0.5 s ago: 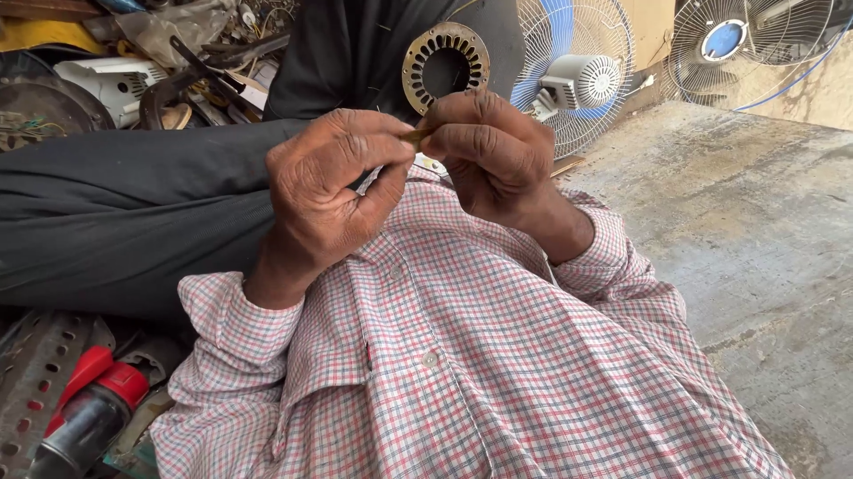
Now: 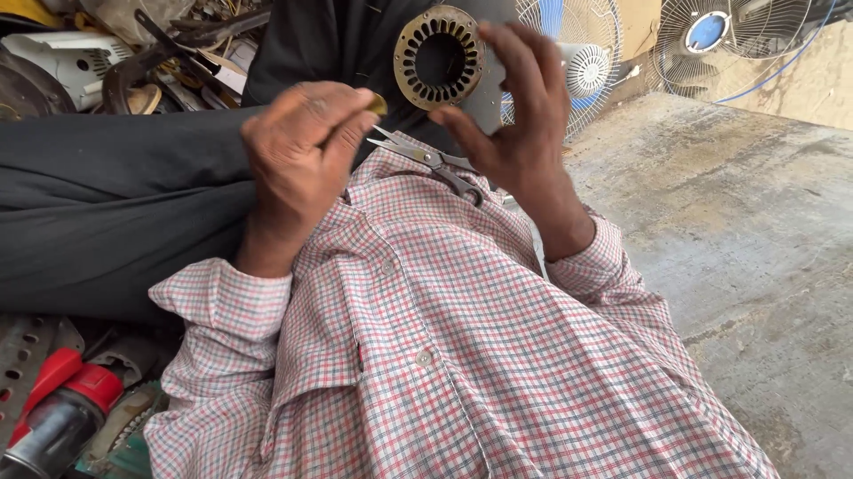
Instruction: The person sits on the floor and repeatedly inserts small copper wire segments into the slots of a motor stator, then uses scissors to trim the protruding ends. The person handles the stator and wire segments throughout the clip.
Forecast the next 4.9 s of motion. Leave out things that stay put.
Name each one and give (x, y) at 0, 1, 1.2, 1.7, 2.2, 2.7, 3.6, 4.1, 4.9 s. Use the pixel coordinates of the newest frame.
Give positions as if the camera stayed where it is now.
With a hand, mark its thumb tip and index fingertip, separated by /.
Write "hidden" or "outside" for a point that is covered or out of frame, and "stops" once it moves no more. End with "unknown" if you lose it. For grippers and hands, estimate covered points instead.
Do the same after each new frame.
round slotted metal motor stator: (439, 59) (441, 83) (438, 88) (439, 81) (442, 81) (437, 80) (405, 90) (452, 102) (531, 73)
grey-handled scissors: (432, 161) (432, 161) (432, 161) (432, 161) (432, 161) (432, 161) (432, 161) (432, 161) (250, 141)
small copper-coloured segment: (377, 104) (398, 81) hidden hidden hidden hidden hidden hidden hidden
left hand: (381, 113)/(371, 97) (397, 89)/(386, 80) (395, 83)/(391, 75) (390, 103)/(393, 82) (388, 88)/(387, 78) (377, 89)/(380, 69) (411, 139)/(399, 106) (384, 90)/(383, 85) (334, 129)/(321, 131)
right hand: (421, 119)/(474, 35) (480, 116)/(450, 17) (467, 112)/(447, 24) (449, 129)/(432, 15) (451, 114)/outside (462, 118)/(441, 8) (420, 102)/(428, 35) (441, 96)/(441, 34) (512, 67)/(515, 19)

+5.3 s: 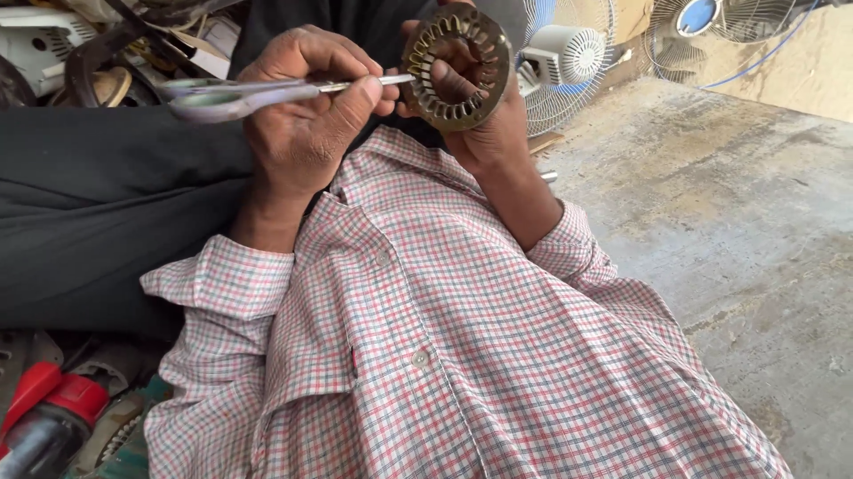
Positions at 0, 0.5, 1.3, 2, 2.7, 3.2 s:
round slotted metal motor stator: (456, 67) (449, 78) (435, 73) (426, 131) (437, 89) (429, 98)
grey-handled scissors: (273, 93) (292, 88) (329, 150) (274, 36) (279, 131) (276, 133)
left hand: (372, 75)/(361, 73) (383, 71)/(372, 71) (352, 97)/(342, 59) (345, 33)/(390, 52) (366, 106)/(354, 107) (360, 114)/(345, 111)
right hand: (444, 67)/(444, 8) (438, 74)/(437, 27) (423, 74)/(443, 15) (414, 133)/(389, 118) (421, 82)/(401, 31) (419, 81)/(405, 38)

